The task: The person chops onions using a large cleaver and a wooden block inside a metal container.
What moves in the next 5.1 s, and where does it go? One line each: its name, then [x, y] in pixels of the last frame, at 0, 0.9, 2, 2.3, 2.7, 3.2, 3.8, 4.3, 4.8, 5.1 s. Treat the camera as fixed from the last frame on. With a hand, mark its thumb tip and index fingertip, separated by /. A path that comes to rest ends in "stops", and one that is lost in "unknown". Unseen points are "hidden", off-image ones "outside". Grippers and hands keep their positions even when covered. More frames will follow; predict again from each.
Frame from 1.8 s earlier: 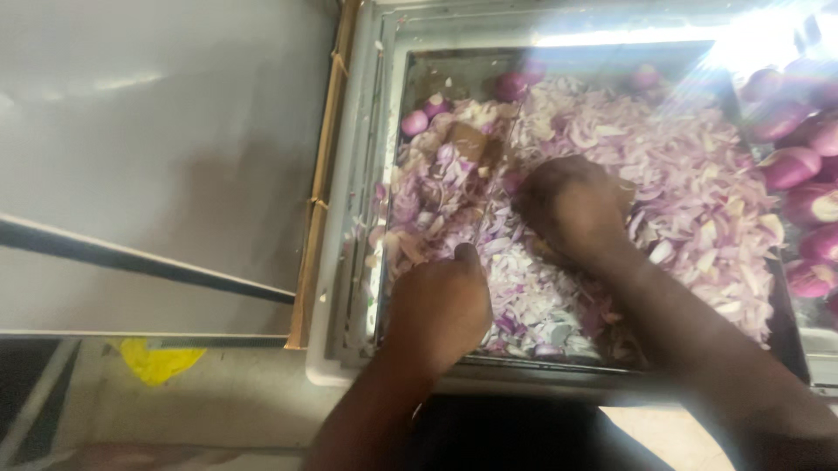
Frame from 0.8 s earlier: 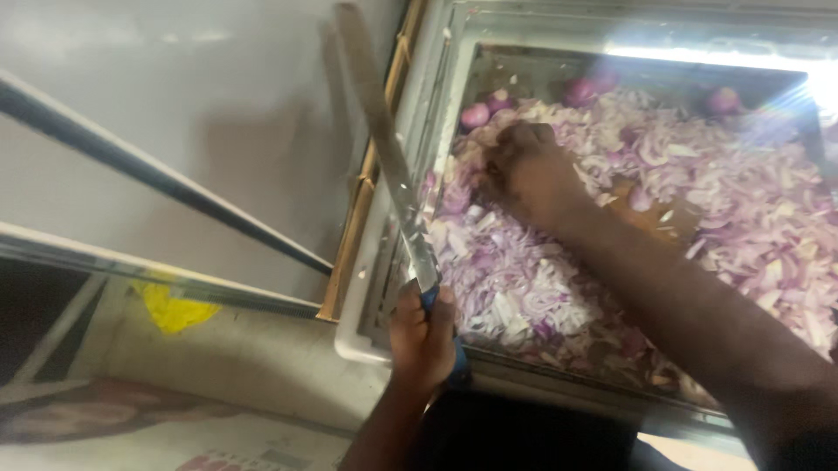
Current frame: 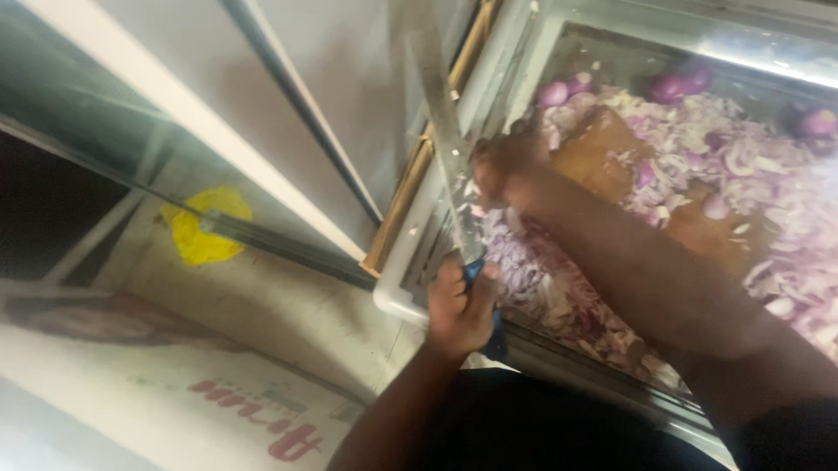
long knife with blue handle: [445, 137] [441, 142] [448, 132] [437, 130] [457, 128] [654, 30] [689, 9] outside outside outside
wooden chopping block: [661, 199] [661, 199] [661, 199] [661, 199] [661, 199] [661, 199] [744, 173] [770, 91] [734, 77] [696, 20]
heap of chopped onion: [550, 281] [550, 281] [550, 281] [550, 281] [550, 281] [550, 281] [550, 281] [550, 281] [550, 281] [575, 267]
left hand: [492, 270]/[489, 270] [492, 273]/[487, 279] [494, 273]/[492, 277] [488, 278]/[488, 272] [497, 285]/[489, 287] [584, 155]/[580, 133] [624, 148]/[597, 134] [726, 134]/[679, 85] [692, 118]/[675, 84] [649, 88]/[632, 61]
right hand: [486, 203]/[483, 161] [558, 170]/[567, 166] [504, 184]/[505, 160] [473, 184]/[475, 166] [661, 276]/[667, 275] [744, 305]/[763, 221] [809, 255]/outside outside outside [599, 299]/[575, 266]

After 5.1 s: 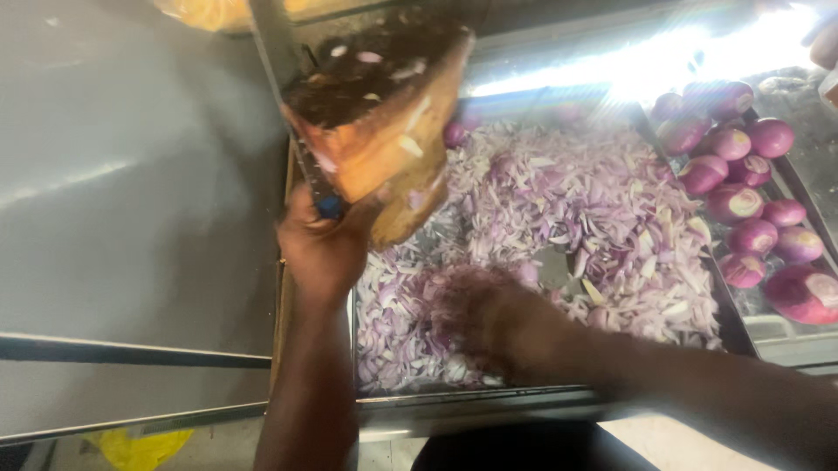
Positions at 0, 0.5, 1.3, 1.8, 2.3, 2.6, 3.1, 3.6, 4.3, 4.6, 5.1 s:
long knife with blue handle: [285, 79] [203, 111] [107, 214] [94, 214] [171, 227] [186, 218] [86, 243] [104, 277] [196, 281] [155, 299] [124, 316]
wooden chopping block: [382, 131] [356, 173] [343, 285] [351, 285] [370, 267] [361, 251] [332, 273] [335, 291] [337, 282] [335, 294] [322, 306]
pale pink peeled onion: [365, 177] [365, 177] [365, 177] [365, 177] [365, 177] [365, 177] [365, 177] [375, 131] [606, 284] [588, 279] [588, 279]
dark purple peeled onion: [454, 133] [454, 133] [454, 133] [493, 167] [537, 206] [568, 233] hidden hidden [582, 253] stops
purple peeled onion: [467, 118] [467, 118] hidden hidden hidden hidden hidden hidden [587, 228] stops
purple peeled onion: [568, 113] [568, 113] hidden hidden hidden hidden hidden hidden [605, 184] [604, 168] [604, 168]
heap of chopped onion: [458, 307] [506, 206] [459, 193] [459, 193] [459, 193] [459, 193] [459, 193] [459, 193] [459, 193] [461, 183] [415, 159]
left hand: [380, 187]/[357, 173] [363, 236]/[332, 226] [359, 340]/[329, 309] [363, 340]/[343, 320] [382, 318]/[361, 300] [371, 302]/[344, 283] [344, 320]/[318, 308] [350, 332]/[328, 311] [359, 333]/[333, 307] [354, 346]/[333, 327] [345, 344]/[320, 321]
right hand: [459, 346]/[426, 328] [496, 234]/[462, 195] [474, 95]/[468, 71] [442, 137]/[439, 123] [523, 88]/[530, 80] [574, 249]/[558, 222] [387, 180]/[377, 157] [373, 156]/[370, 124] [604, 268]/[605, 214] [479, 214]/[491, 151] [422, 172]/[436, 121]

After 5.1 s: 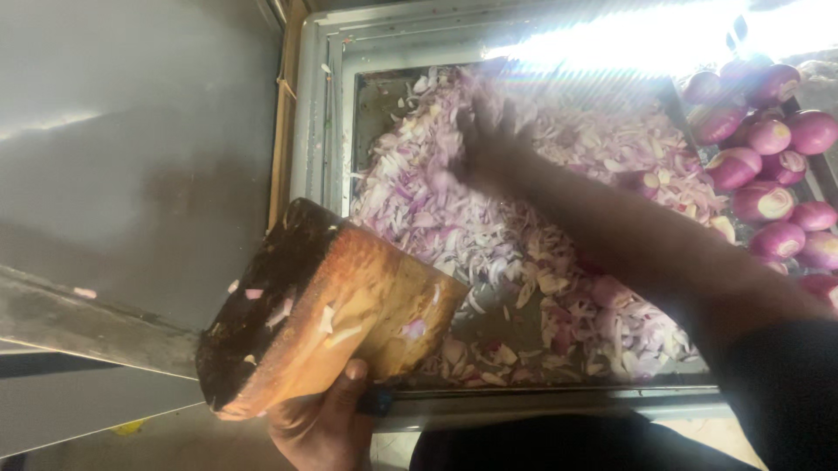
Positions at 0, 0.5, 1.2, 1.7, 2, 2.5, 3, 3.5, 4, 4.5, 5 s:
long knife with blue handle: [105, 334] [140, 287] [553, 182] [642, 196] [528, 169] [461, 191] [338, 164] [346, 169] [416, 181] [455, 192] [460, 210]
wooden chopping block: [330, 314] [334, 269] [514, 190] [514, 229] [514, 256] [513, 258] [518, 252] [516, 251] [516, 256] [525, 261] [515, 302]
pale pink peeled onion: [608, 290] [608, 290] [654, 318] [703, 347] [762, 158] [600, 157] stops
small purple peeled onion: hidden [687, 275] hidden hidden hidden hidden hidden hidden [650, 299] [568, 238] [548, 266]
dark purple peeled onion: [639, 222] [654, 192] stops
purple peeled onion: [657, 273] [680, 294] stops
heap of chopped onion: [445, 157] [496, 149] stops
left hand: [357, 363]/[329, 334] [365, 340]/[326, 314] [509, 222]/[487, 212] [528, 268]/[529, 234] [486, 302]/[472, 280] [449, 361]/[437, 349] [477, 277]/[478, 262] [482, 286]/[462, 252] [422, 310]/[384, 285] [437, 295]/[416, 282] [435, 313]/[415, 295]
right hand: [443, 164]/[462, 105] [496, 330]/[477, 279] [596, 315]/[610, 278] [672, 344]/[713, 325] [729, 180]/[732, 154] [638, 236]/[619, 189] [625, 298]/[618, 251] [584, 307]/[623, 236] [636, 322]/[648, 284] [541, 247]/[554, 208] [530, 288]/[536, 245]

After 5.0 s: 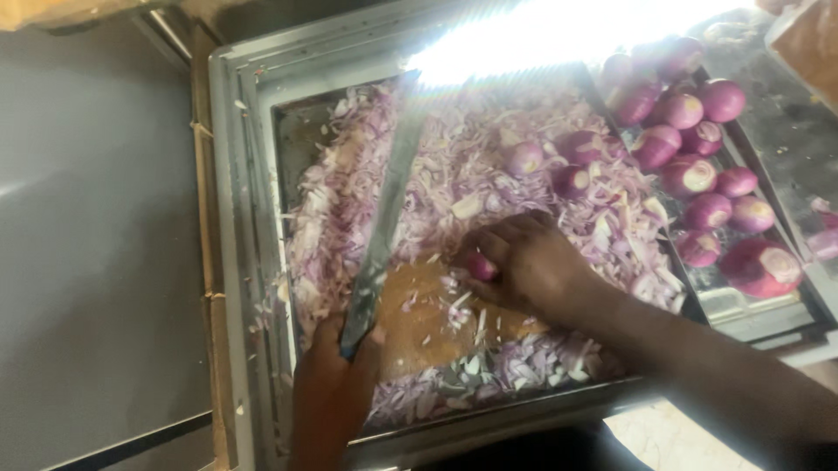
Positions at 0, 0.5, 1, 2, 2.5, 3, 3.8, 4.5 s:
long knife with blue handle: [386, 222] [325, 220] [342, 272] [353, 277] [328, 291] [356, 261] [382, 242] [379, 228]
wooden chopping block: [458, 307] [437, 276] [462, 262] stops
small purple peeled onion: [482, 267] [467, 242] [551, 218] [582, 136] [431, 226] [402, 280] [403, 287] [400, 288]
left hand: [374, 335]/[353, 319] [358, 313]/[337, 298] [384, 387]/[358, 351] [406, 406]/[365, 375] [375, 421]/[335, 389] [369, 426]/[335, 366] [410, 402]/[381, 340] [414, 379]/[384, 326]
right hand: [468, 291]/[468, 247] [455, 267]/[462, 220] [538, 245]/[543, 197] [569, 145]/[577, 136] [441, 256]/[435, 235] [415, 302]/[415, 254] [419, 297]/[414, 276] [420, 297]/[414, 277]

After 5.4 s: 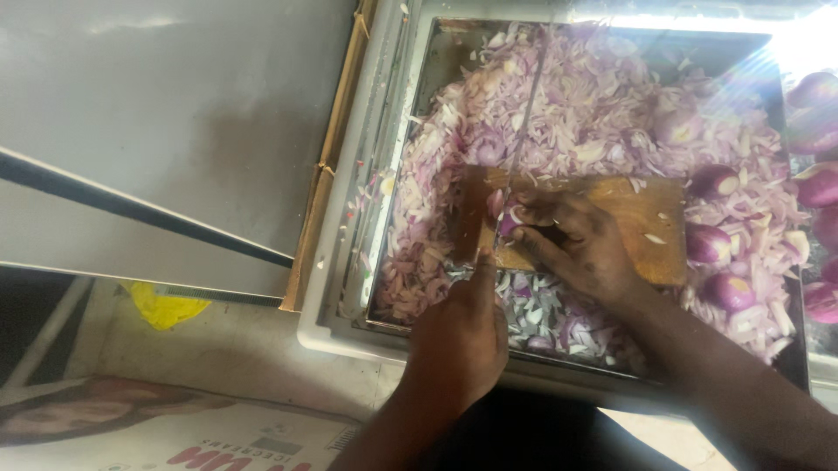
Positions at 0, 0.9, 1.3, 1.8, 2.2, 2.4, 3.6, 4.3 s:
long knife with blue handle: [515, 157] [524, 154] [516, 167] [523, 140] [518, 181] [523, 151] stops
left hand: [498, 311]/[486, 253] [504, 307]/[493, 252] [498, 335]/[485, 275] [505, 308]/[493, 256] [503, 364]/[483, 292] [504, 303]/[495, 238] [507, 314]/[491, 258] [505, 295]/[491, 244]

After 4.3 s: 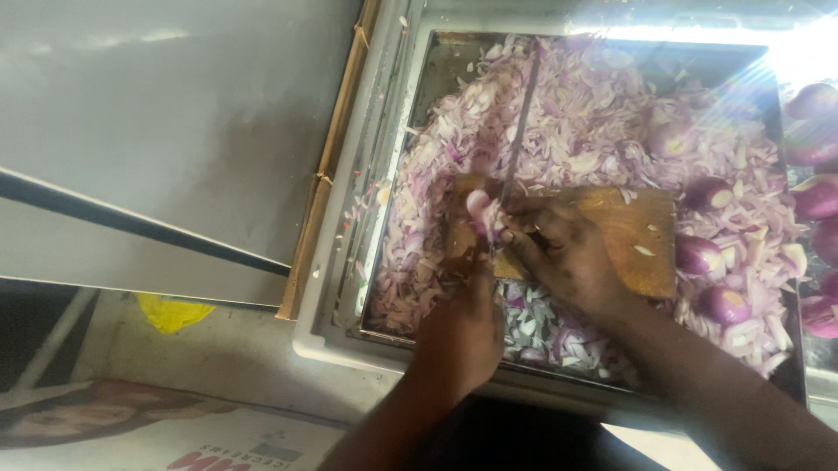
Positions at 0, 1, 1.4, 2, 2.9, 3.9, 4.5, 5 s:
long knife with blue handle: [512, 164] [468, 164] [445, 197] [451, 203] [502, 196] [505, 200] [507, 193] [508, 188]
small purple peeled onion: [505, 225] [511, 225] [622, 232] stops
stack of onion slices: [481, 207] [481, 207] [481, 207] [498, 224] [502, 236] [504, 235] [499, 226] [503, 224]
left hand: [496, 305]/[483, 254] [466, 324]/[449, 282] [444, 341]/[425, 301] [448, 341]/[430, 299] [461, 347]/[458, 283] [468, 329]/[467, 272] [471, 324]/[473, 266] [467, 324]/[464, 270]
right hand: [508, 236]/[516, 227] [504, 248]/[520, 212] [614, 246]/[617, 220] [491, 245]/[487, 206] [511, 252]/[513, 226] [509, 253]/[517, 233] [509, 246]/[520, 230] [521, 238]/[523, 225]

